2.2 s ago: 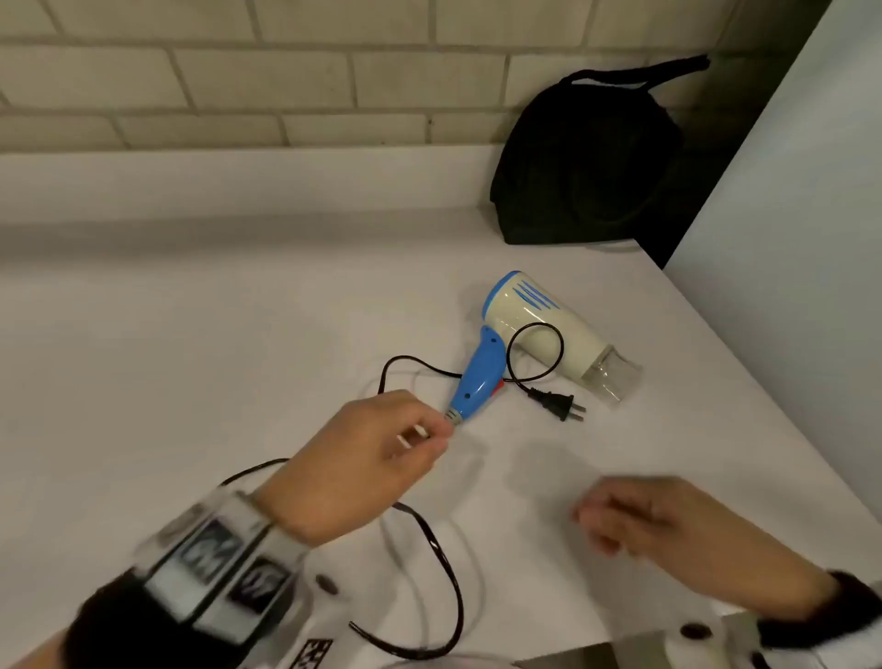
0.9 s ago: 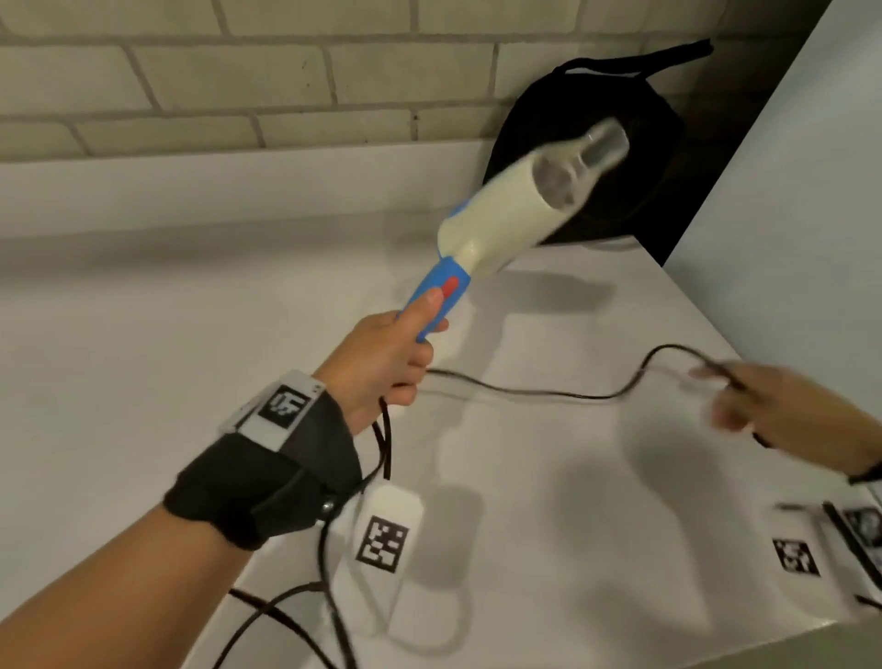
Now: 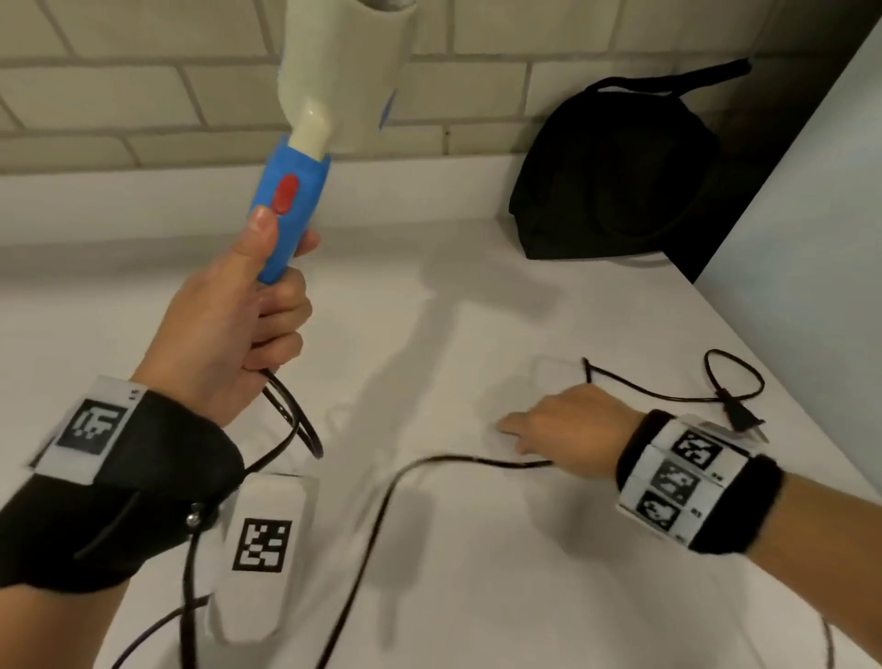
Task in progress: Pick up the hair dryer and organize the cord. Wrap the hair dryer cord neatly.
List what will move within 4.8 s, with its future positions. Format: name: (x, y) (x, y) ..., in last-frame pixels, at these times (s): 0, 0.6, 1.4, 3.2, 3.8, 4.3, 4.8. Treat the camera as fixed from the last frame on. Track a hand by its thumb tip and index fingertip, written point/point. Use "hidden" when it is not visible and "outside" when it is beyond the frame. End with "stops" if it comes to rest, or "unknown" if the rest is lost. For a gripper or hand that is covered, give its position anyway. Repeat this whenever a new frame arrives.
cream and blue hair dryer: (324, 110) (144, 125) (69, 133) (290, 361) stops
black hair dryer power cord: (427, 461) (441, 564) (436, 426) hidden hidden (351, 312) (482, 413)
left hand: (261, 192)/(320, 238) (127, 226)/(197, 262) (8, 271)/(105, 283) unknown
right hand: (513, 438)/(500, 419) (480, 394)/(465, 356) (585, 432)/(581, 425) unknown

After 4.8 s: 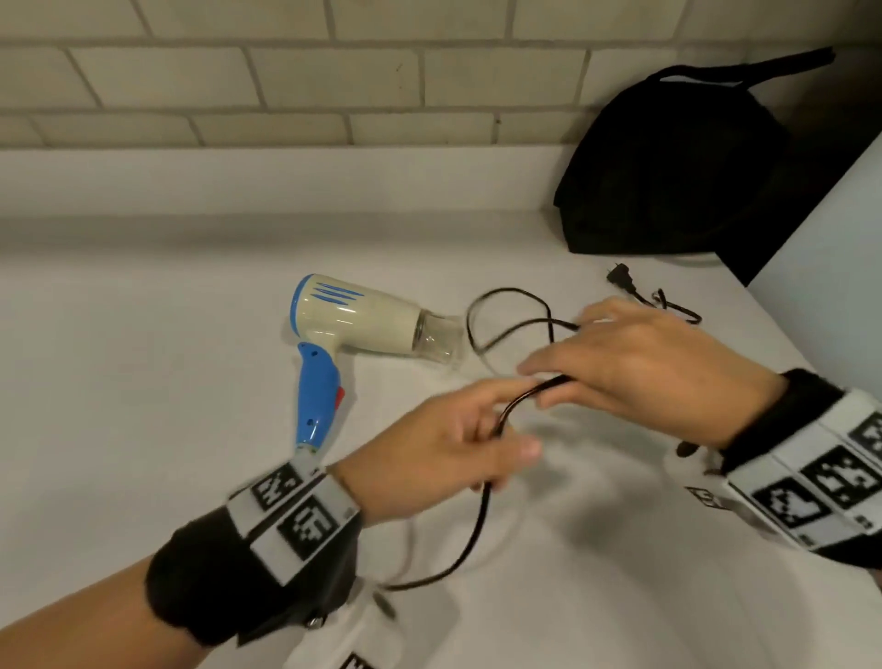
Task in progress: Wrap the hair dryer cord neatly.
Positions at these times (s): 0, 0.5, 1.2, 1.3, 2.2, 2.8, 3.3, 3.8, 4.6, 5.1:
black hair dryer power cord: (531, 393) (497, 392) (472, 371) (449, 363) (464, 378) (411, 350) (468, 415) (451, 411) (447, 417) (394, 360)
left hand: (545, 440)/(566, 404) (407, 454)/(429, 474) (431, 356)/(468, 352) (453, 367)/(484, 360) (451, 417)/(418, 475) (425, 344)/(464, 404) (456, 397)/(439, 450) (432, 385)/(396, 432) (424, 383)/(387, 434) (356, 323)/(338, 383)
right hand: (530, 390)/(522, 367) (552, 371)/(533, 367) (434, 472)/(413, 483) (451, 469)/(433, 483) (485, 338)/(487, 336) (401, 438)/(417, 430) (448, 415)/(463, 370) (425, 394)/(427, 417) (431, 389)/(440, 417) (482, 364)/(481, 389)

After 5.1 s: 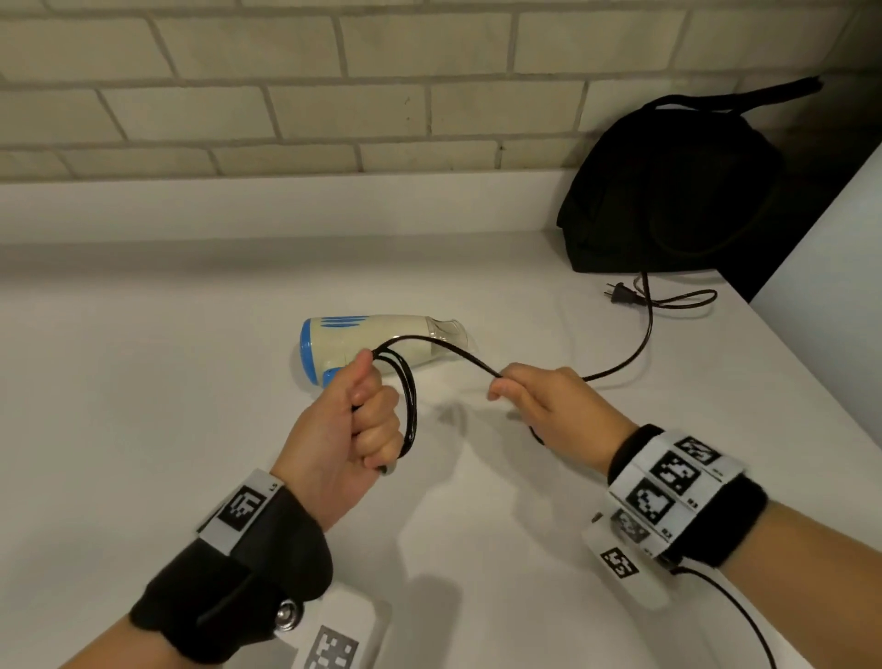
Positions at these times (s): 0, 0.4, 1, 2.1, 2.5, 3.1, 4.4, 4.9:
black hair dryer power cord: (407, 379) (436, 355) (484, 407) (483, 456) (478, 462) (398, 355) (486, 428) (449, 387)
left hand: (371, 344)/(355, 402) (446, 358)/(439, 420) (467, 405)/(457, 459) (448, 388)/(427, 455) (438, 381)/(418, 439) (317, 293)/(354, 336) (493, 386)/(491, 411) (410, 318)/(382, 381)
right hand: (491, 382)/(490, 407) (448, 484)/(458, 500) (451, 432)/(462, 406) (434, 406)/(430, 394) (462, 412)/(433, 399) (483, 372)/(487, 393) (456, 385)/(461, 401) (472, 390)/(487, 406)

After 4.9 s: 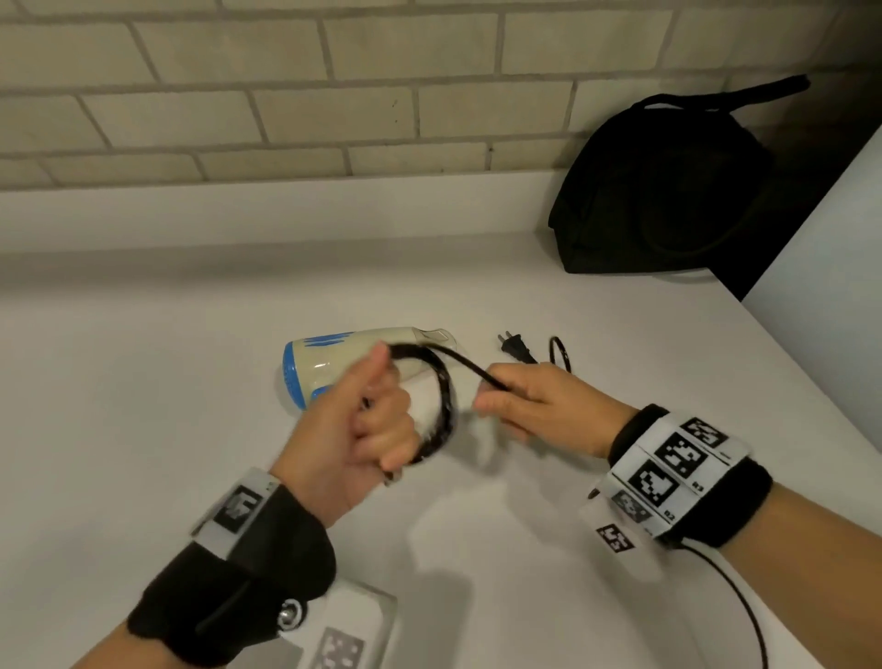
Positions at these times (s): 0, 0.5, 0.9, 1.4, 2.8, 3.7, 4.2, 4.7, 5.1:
black hair dryer power cord: (438, 397) (447, 359) (487, 438) (389, 416) (466, 453) (488, 460) (462, 444) (451, 430) (465, 446)
left hand: (396, 329)/(368, 394) (477, 367)/(467, 401) (485, 435)/(455, 482) (343, 391)/(292, 440) (438, 377)/(404, 448) (470, 409)/(461, 459) (434, 388)/(463, 417) (425, 376)/(453, 393) (458, 402)/(459, 434)
right hand: (462, 399)/(478, 415) (448, 467)/(448, 470) (451, 460)/(480, 449) (563, 368)/(574, 356) (475, 402)/(445, 405) (471, 463)/(447, 478) (496, 408)/(500, 398) (464, 573)/(447, 533) (550, 438)/(550, 428)

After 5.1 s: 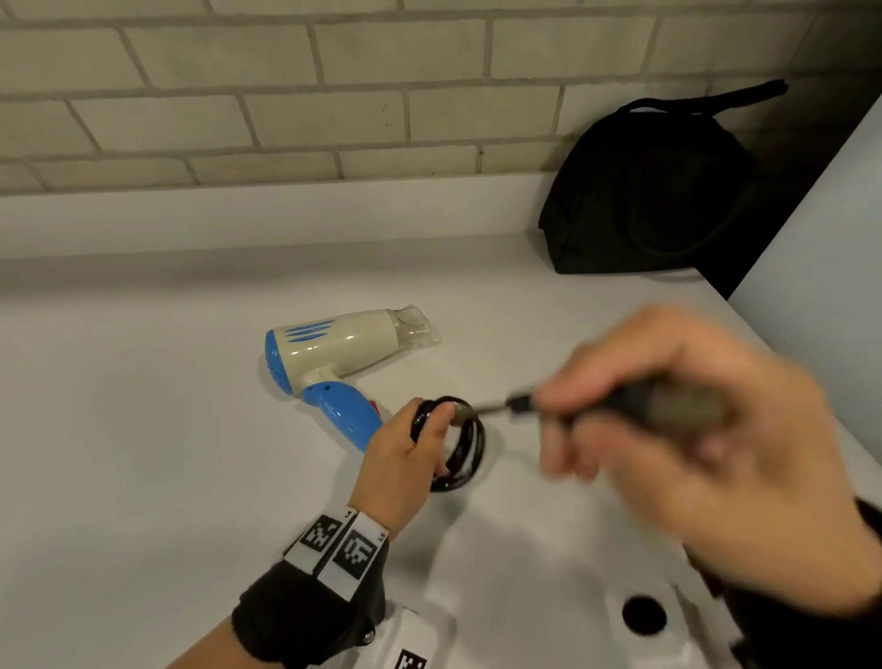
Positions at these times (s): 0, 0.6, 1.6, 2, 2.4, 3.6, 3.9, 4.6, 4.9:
black hair dryer power cord: (455, 441) (457, 469) (449, 443) (442, 429) (424, 423) (444, 423) (455, 421) (484, 473) (503, 487)
left hand: (449, 400)/(451, 432) (465, 438)/(454, 467) (443, 409)/(450, 415) (440, 407)/(446, 425) (425, 397)/(435, 416) (434, 384)/(428, 414) (439, 379)/(417, 375) (466, 429)/(481, 396) (490, 448)/(501, 456)
right hand: (529, 426)/(529, 416) (466, 371)/(472, 373) (442, 425)/(417, 448) (438, 492)/(446, 453) (421, 466)/(443, 444) (503, 458)/(480, 464) (489, 507)/(521, 526) (527, 367)/(505, 386) (481, 289)/(472, 303)

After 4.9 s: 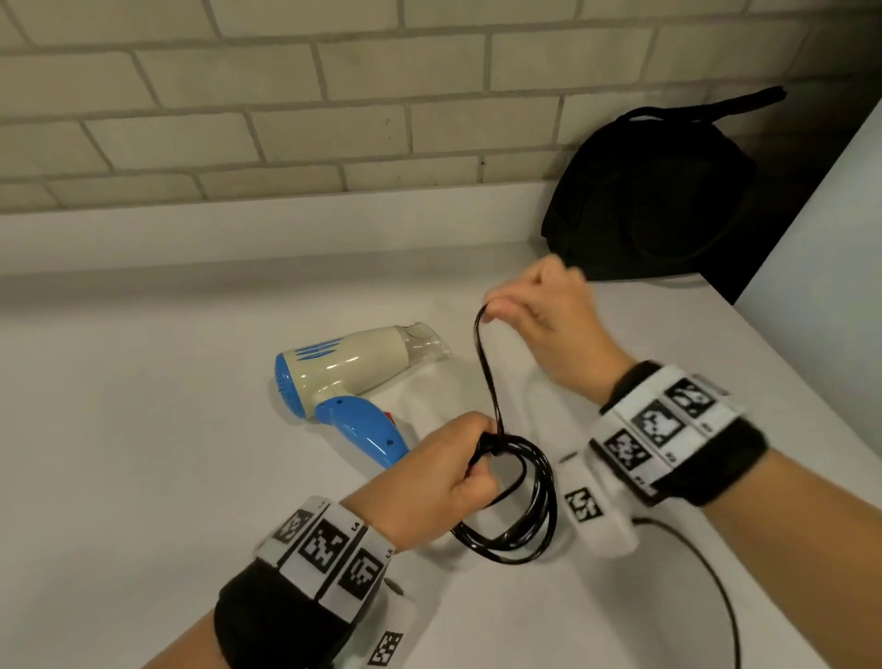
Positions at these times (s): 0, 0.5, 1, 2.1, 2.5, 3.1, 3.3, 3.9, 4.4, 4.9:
black hair dryer power cord: (507, 497) (494, 471) (478, 478) (478, 458) (468, 461) (461, 448) (469, 455) (494, 503) (489, 495) (493, 488)
left hand: (494, 457)/(505, 466) (473, 432)/(489, 427) (457, 438)/(472, 390) (457, 420)/(477, 405) (447, 436)/(468, 411) (450, 417)/(461, 387) (457, 430)/(476, 391) (470, 458)/(506, 399) (499, 450)/(512, 433) (486, 435)/(492, 433)
right hand: (483, 299)/(474, 313) (474, 381)/(474, 412) (463, 448)/(446, 472) (474, 487)/(476, 452) (475, 466)/(467, 443) (475, 475)/(466, 450) (480, 501)/(466, 456) (522, 323)/(524, 312) (461, 460)/(468, 457) (464, 477)/(456, 504)

